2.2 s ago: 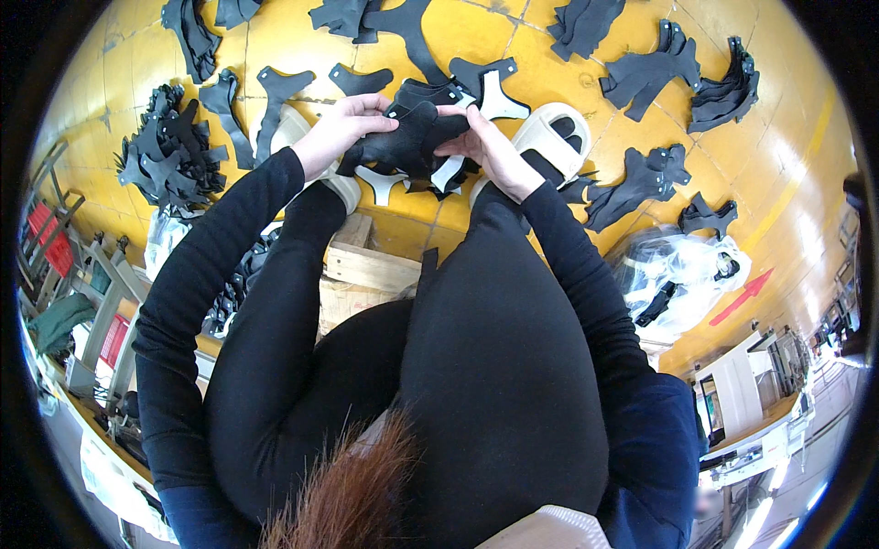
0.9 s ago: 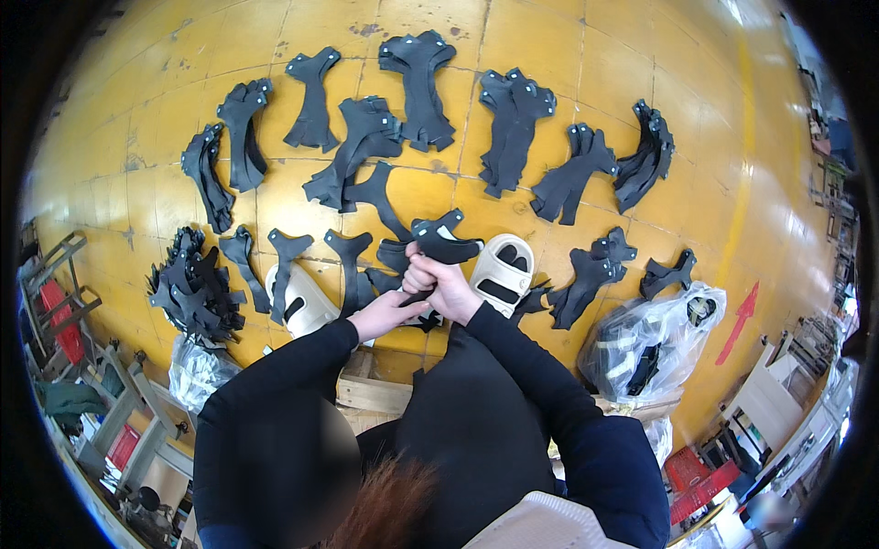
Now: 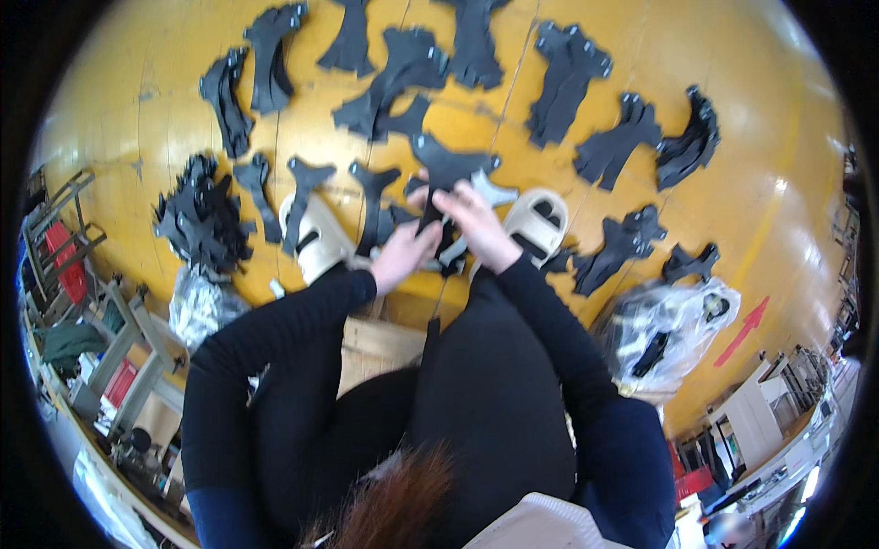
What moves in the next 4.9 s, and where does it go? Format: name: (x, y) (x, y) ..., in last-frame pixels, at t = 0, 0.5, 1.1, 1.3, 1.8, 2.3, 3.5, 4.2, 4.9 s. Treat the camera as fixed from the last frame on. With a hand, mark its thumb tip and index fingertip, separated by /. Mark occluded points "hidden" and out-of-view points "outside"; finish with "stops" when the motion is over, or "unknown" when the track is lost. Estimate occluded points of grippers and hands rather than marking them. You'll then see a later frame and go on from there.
bunch of black Y-shaped shoe pieces: (445, 170) (467, 126) hidden hidden hidden hidden hidden hidden hidden
black Y-shaped shoe piece: (468, 168) (468, 168) (468, 168) (468, 168) (468, 168) (470, 168) (507, 158) (593, 126) hidden
black Y-shaped shoe piece: hidden hidden hidden hidden (432, 222) (427, 239) (431, 247) (427, 243) (424, 241)
left hand: (439, 227)/(434, 245) (433, 222)/(439, 217) (415, 223)/(418, 189) (410, 227)/(415, 192) (419, 224)/(425, 206) (407, 229)/(416, 220) (411, 245)/(417, 241) (409, 238)/(412, 234) (407, 237)/(408, 230)
right hand: (436, 195)/(421, 183) (480, 94)/(486, 72) (491, 77)/(493, 59) (467, 179)/(460, 172) (456, 216)/(453, 208) (475, 189)/(470, 181) (529, 152)/(533, 139) (632, 104)/(630, 97) (507, 0)/outside

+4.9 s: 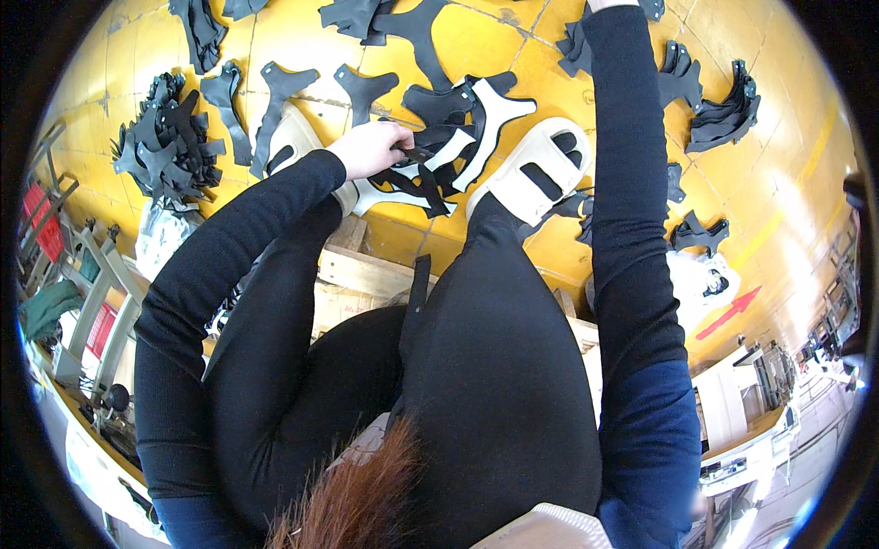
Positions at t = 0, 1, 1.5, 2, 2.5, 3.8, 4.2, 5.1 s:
black Y-shaped shoe piece: hidden hidden hidden (443, 184) (437, 141) (448, 117) stops
black Y-shaped shoe piece: (419, 162) (428, 143) (429, 158) (406, 137) (399, 155) (400, 154) (396, 162) (396, 162)
left hand: (399, 156)/(401, 148) (403, 147)/(418, 134) (409, 174)/(427, 152) (415, 210)/(439, 170) (402, 165)/(408, 147) (413, 148)/(422, 129) (315, 136)/(317, 105) (383, 105)/(360, 99)
right hand: outside (472, 114)/(448, 97) (441, 158)/(435, 150) (449, 174)/(437, 168) (450, 136)/(444, 124) (478, 116)/(470, 99) (502, 112)/(500, 99) (468, 98)/(462, 85)

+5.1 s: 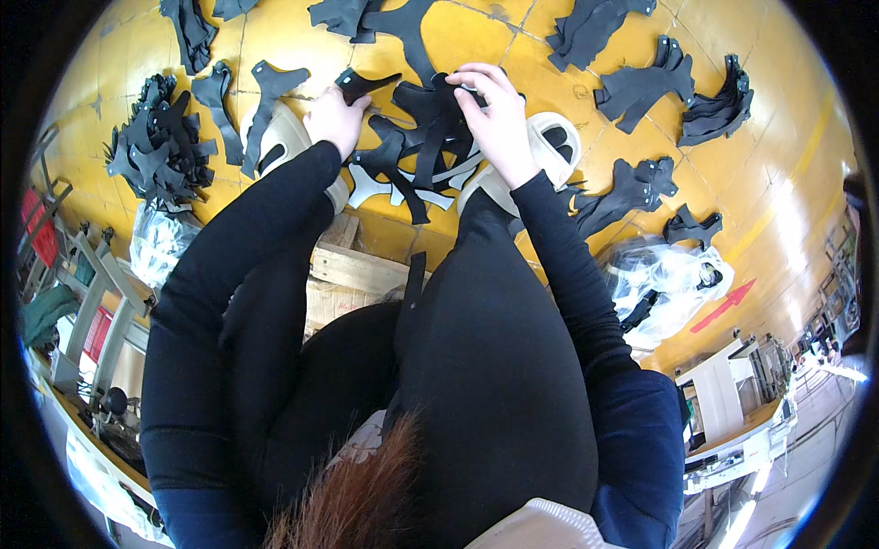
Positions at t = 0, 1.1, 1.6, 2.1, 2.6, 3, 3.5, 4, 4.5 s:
black Y-shaped shoe piece: (356, 88) hidden outside outside outside outside (104, 67) (171, 19) (171, 19)
left hand: (374, 103)/(351, 97) (413, 115)/(414, 102) (441, 114)/(444, 88) (427, 109)/(427, 83) (459, 42)/(455, 17) outside (107, 57)/(107, 48) (184, 49)/(182, 39) (201, 46)/(192, 35)
right hand: (458, 95)/(452, 82) outside (501, 114)/(494, 105) outside (478, 35)/outside (515, 150)/(512, 122) (531, 156)/(523, 138) stops

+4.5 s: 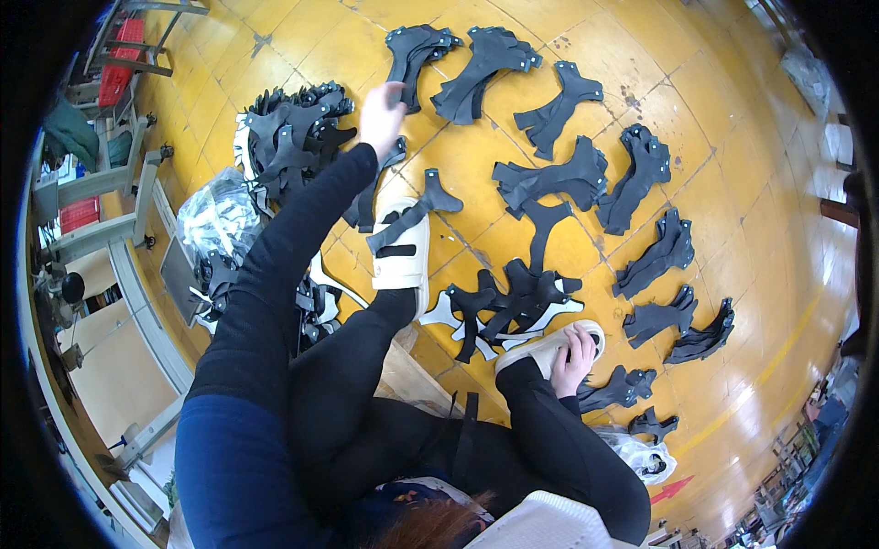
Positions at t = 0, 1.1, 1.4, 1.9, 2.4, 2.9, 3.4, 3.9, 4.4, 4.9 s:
black Y-shaped shoe piece: (433, 199) (433, 199) (433, 199) (433, 199) (433, 199) (438, 200) (434, 203) (450, 212) (424, 241) (403, 113)
black Y-shaped shoe piece: (543, 290) (533, 290) (540, 288) (588, 286) (449, 199) (441, 205) (434, 207) (457, 217) (424, 245) (409, 114)
left hand: (397, 105)/(396, 87) (510, 295)/(531, 278) (522, 315)/(523, 310) (537, 297)/(536, 301) (401, 230)/(400, 225) (392, 237)/(382, 221) (414, 225)/(410, 215) (389, 208)/(395, 200) (422, 230)/(427, 231) (400, 206)/(405, 194)
right hand: (567, 345)/(567, 329) (545, 312)/(551, 307) (561, 295)/(567, 288) (605, 304)/(609, 298) (573, 325)/(573, 321) (574, 325)/(573, 322) (575, 325)/(574, 320) (573, 325)/(573, 321) stops

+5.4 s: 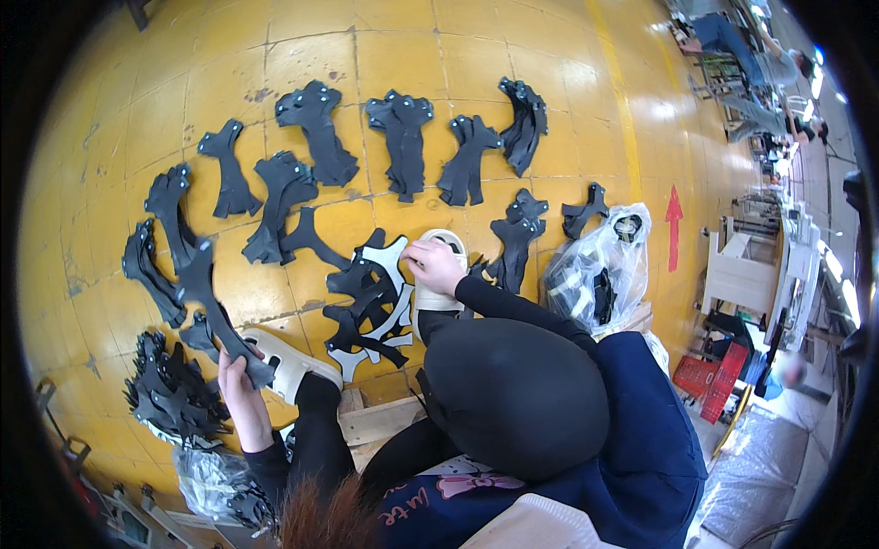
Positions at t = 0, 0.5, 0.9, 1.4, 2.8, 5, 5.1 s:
black Y-shaped shoe piece: (199, 281) (209, 368) (318, 373) (178, 289) (199, 310) (333, 309) (333, 308)
black Y-shaped shoe piece: (199, 281) (208, 369) (317, 373) (177, 290) (200, 310) (332, 306) (332, 305)
left hand: (242, 363)/(244, 346) (216, 372)/(216, 352) (305, 380)/(309, 374) (246, 362)/(244, 346) (210, 339)/(208, 325) (326, 313)/(313, 292) (325, 312)/(315, 294)
right hand: (410, 262)/(407, 260) (409, 263)/(405, 261) (409, 263)/(406, 261) (409, 263)/(406, 261) (415, 258)/(412, 256) (347, 289)/(339, 291) (347, 285)/(339, 290)

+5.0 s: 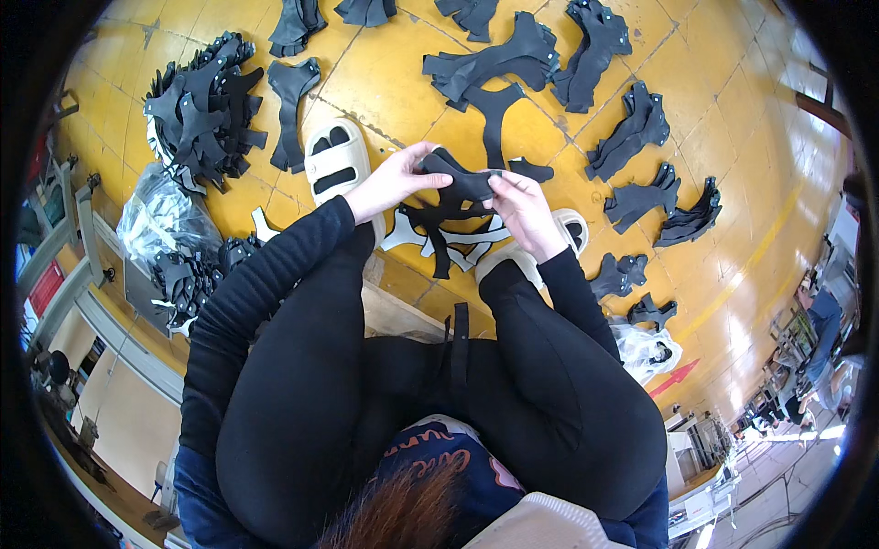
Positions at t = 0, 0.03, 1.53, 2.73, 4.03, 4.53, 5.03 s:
black Y-shaped shoe piece: (457, 183) (459, 182) (457, 177) (443, 190) (345, 106) (361, 117) (382, 122)
black Y-shaped shoe piece: (460, 180) (462, 179) (464, 167) (466, 160) (555, 109) (523, 47) (525, 47)
left hand: (451, 181)/(450, 150) (451, 180)/(450, 153) (437, 184)/(435, 155) (447, 203)/(459, 181) (350, 156)/(387, 113) (379, 153)/(408, 125) (381, 114)/(419, 118)
right hand: (491, 182)/(480, 175) (496, 180)/(483, 175) (508, 173)/(486, 164) (474, 196)/(471, 166) (585, 131)/(592, 121) (555, 58)/(552, 51) (489, 116)/(451, 116)

